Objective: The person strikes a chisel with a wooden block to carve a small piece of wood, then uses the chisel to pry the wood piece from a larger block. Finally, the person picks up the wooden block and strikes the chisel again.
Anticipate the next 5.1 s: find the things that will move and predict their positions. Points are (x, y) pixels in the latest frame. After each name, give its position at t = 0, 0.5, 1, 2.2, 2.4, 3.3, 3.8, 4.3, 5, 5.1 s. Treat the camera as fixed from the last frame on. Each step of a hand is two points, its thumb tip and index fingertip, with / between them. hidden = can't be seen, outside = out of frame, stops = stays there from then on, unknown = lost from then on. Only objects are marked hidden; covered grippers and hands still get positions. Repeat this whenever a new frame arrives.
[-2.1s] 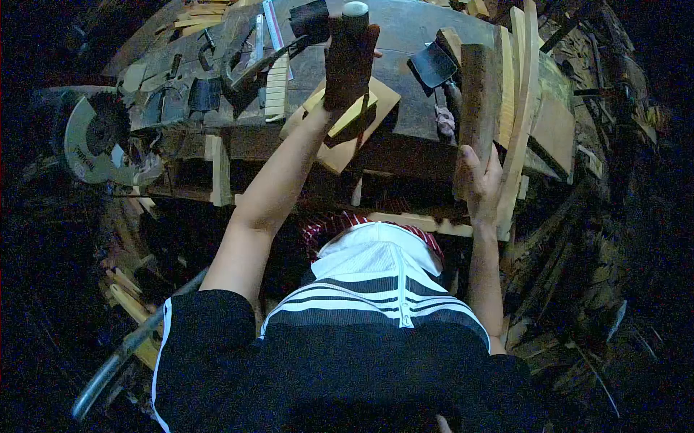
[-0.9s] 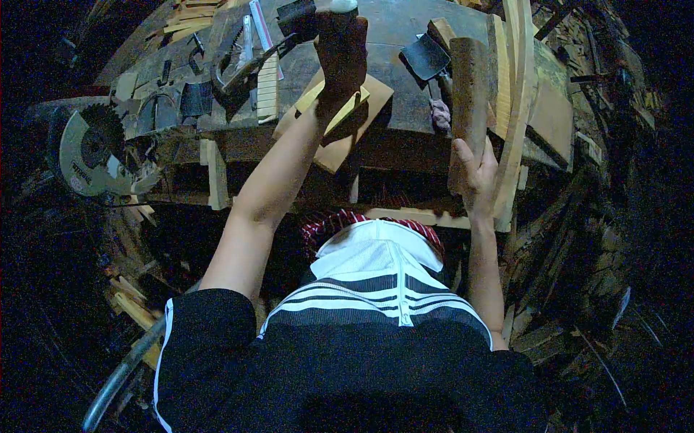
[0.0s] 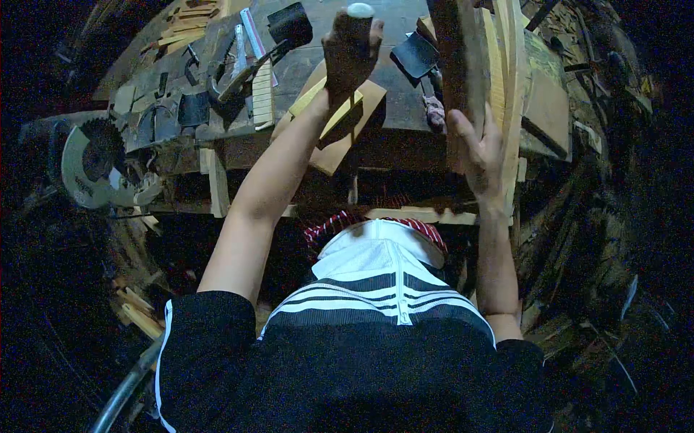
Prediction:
wooden-handled chisel: (357, 48) (366, 48) (363, 48) (291, 69) (297, 69) (303, 64) (311, 61) (325, 56) (306, 66) (286, 75)
long wooden striking block: (462, 74) (393, 16) (411, 36) (449, 99) (451, 99) (446, 107) (434, 82) (323, 9) (365, 32) (411, 54)
left hand: (374, 26)/(363, 21) (390, 41)/(379, 28) (389, 45)/(377, 31) (271, 45)/(291, 56) (281, 43)/(283, 47) (311, 37)/(299, 49) (317, 44)/(305, 38) (334, 57)/(304, 45) (316, 50)/(299, 46) (271, 54)/(276, 61)
right hand: (452, 111)/(457, 103) (418, 54)/(435, 16) (415, 79)/(436, 52) (446, 130)/(452, 123) (447, 132)/(451, 128) (443, 137)/(448, 132) (434, 114)/(443, 98) (352, 57)/(378, 19) (379, 84)/(397, 52) (413, 92)/(428, 85)

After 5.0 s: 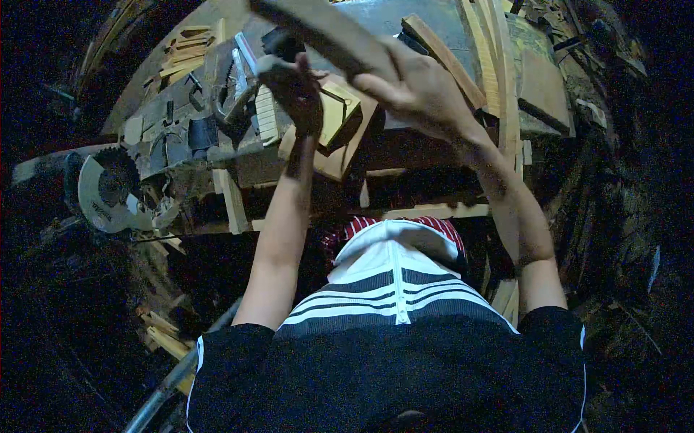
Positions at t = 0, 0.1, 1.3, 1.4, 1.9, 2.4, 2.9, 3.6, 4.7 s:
wooden-handled chisel: (297, 81) (280, 92) (295, 75) (300, 75) (305, 80) (306, 78) (316, 93) hidden (280, 116)
long wooden striking block: (338, 41) (387, 54) (425, 97) (426, 97) (424, 98) (422, 100) (421, 101) (277, 67) (420, 113)
left hand: (304, 65)/(288, 63) (263, 73)/(269, 80) (289, 65)/(279, 69) (298, 57)/(286, 59) (315, 60)/(297, 56) (306, 54)/(292, 56) (334, 81)/(315, 76) (330, 93)/(305, 88) (238, 109)/(258, 105)
right hand: (358, 86)/(372, 54) (393, 89)/(409, 80) (429, 124)/(436, 122) (429, 124)/(437, 120) (427, 126)/(437, 122) (427, 130)/(437, 123) (424, 132)/(436, 125) (343, 121)/(343, 57) (426, 144)/(429, 138)

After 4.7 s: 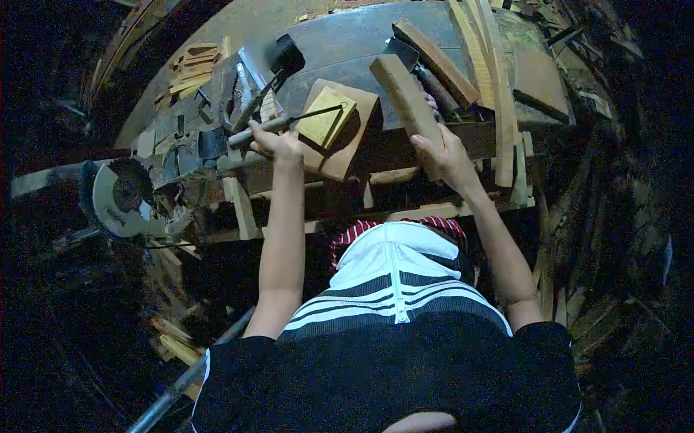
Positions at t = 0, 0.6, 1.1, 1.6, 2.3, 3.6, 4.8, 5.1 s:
wooden-handled chisel: (282, 122) (291, 72) (321, 62) (326, 65) (322, 74) (355, 75) (311, 63) (317, 63)
long wooden striking block: (410, 110) (431, 106) (431, 101) (429, 105) (426, 105) (375, 45) (425, 86) (426, 86)
left hand: (243, 117)/(261, 113) (281, 50)/(284, 51) (330, 32)/(328, 48) (333, 40)/(332, 50) (331, 50)/(325, 51) (387, 70)/(370, 59) (321, 36)/(322, 55) (327, 37)/(323, 56)
right hand: (417, 138)/(422, 134) (432, 129)/(436, 128) (433, 120)/(437, 125) (431, 125)/(435, 129) (425, 126)/(432, 126) (403, 85)/(416, 52) (426, 110)/(432, 111) (426, 112)/(432, 111)

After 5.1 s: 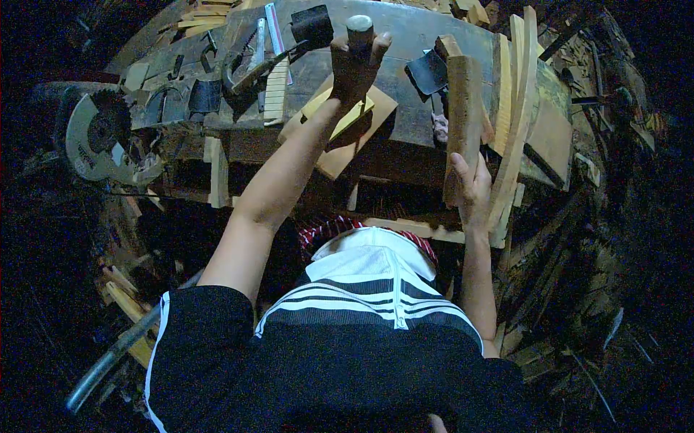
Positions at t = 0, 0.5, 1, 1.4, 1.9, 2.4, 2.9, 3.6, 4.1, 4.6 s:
wooden-handled chisel: (361, 56) (356, 52) (355, 46) (360, 41) (363, 43) (376, 51) (367, 59) (299, 72) (276, 110) (281, 91)
long wooden striking block: (463, 126) (458, 126) (458, 128) (458, 128) (457, 127) (484, 76) (432, 32) (422, 126) (405, 105) (405, 102)
left hand: (386, 34)/(370, 51) (383, 28)/(367, 36) (370, 19)/(360, 17) (373, 21)/(360, 21) (373, 19)/(359, 16) (399, 31)/(387, 34) (390, 46)/(381, 41) (275, 44)/(275, 55) (238, 81)/(244, 97) (277, 64)/(269, 69)
right hand: (455, 153)/(456, 150) (451, 153)/(454, 147) (450, 155)/(454, 149) (451, 154)/(453, 150) (450, 153)/(453, 151) (460, 94)/(464, 78) (403, 54)/(413, 33) (425, 150)/(432, 147) (407, 126)/(422, 127) (410, 125)/(424, 127)

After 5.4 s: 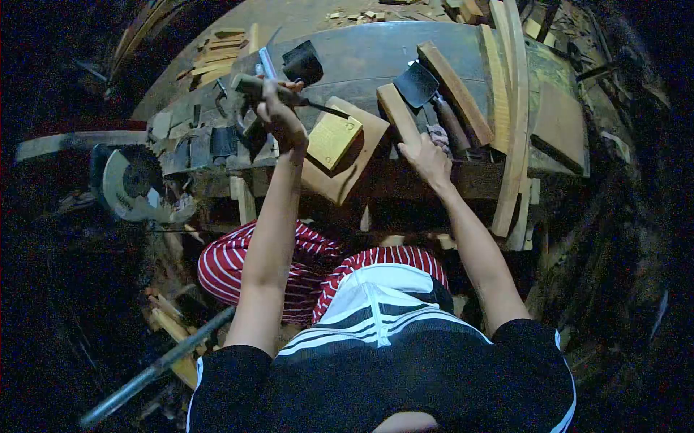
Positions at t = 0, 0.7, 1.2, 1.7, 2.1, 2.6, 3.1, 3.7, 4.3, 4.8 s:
wooden-handled chisel: (288, 97) (294, 98) (293, 103) (291, 106) (300, 103) (302, 100) (303, 103) (282, 114) (288, 117) (315, 118)
long wooden striking block: (402, 122) (401, 130) (402, 130) (402, 130) (402, 130) (402, 130) (402, 130) (410, 130) (418, 157) (376, 83)
left hand: (267, 81)/(277, 80) (303, 84)/(295, 92) (305, 87)/(293, 92) (303, 91)/(289, 93) (316, 91)/(305, 97) (318, 87)/(308, 93) (300, 77)/(297, 83) (256, 83)/(260, 95) (260, 88)/(271, 98) (334, 117)/(310, 102)
right hand: (400, 146)/(422, 141) (390, 172)/(408, 148) (310, 245)/(312, 245) (317, 246)/(323, 250) (320, 241)/(327, 244) (331, 247)/(337, 241) (333, 213)/(336, 210) (408, 150)/(418, 129) (413, 172)/(419, 157) (371, 105)/(389, 74)

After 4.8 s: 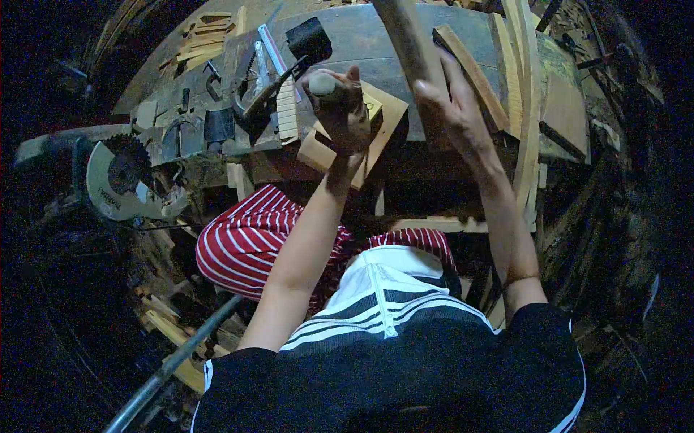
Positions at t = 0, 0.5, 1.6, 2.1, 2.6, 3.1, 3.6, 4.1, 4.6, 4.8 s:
wooden-handled chisel: (336, 93) (345, 97) (298, 103) (311, 84) (324, 67) (337, 65) (335, 67) (346, 61) (362, 64) (358, 64)
long wooden striking block: (418, 60) (297, 28) (408, 118) (406, 116) (405, 115) (405, 115) (404, 115) (405, 116) (438, 36) (337, 11)
left hand: (357, 93)/(330, 75) (334, 84)/(322, 72) (269, 80)/(276, 90) (298, 51)/(298, 60) (322, 35)/(319, 47) (344, 35)/(341, 42) (348, 36)/(336, 43) (372, 36)/(365, 52) (383, 41)/(379, 50) (377, 47)/(375, 58)
right hand: (417, 82)/(429, 51) (388, 85)/(374, 55) (414, 140)/(425, 111) (414, 139)/(423, 110) (412, 138)/(422, 108) (413, 139)/(422, 108) (413, 140)/(423, 108) (414, 141)/(421, 113) (431, 40)/outside (377, 40)/outside

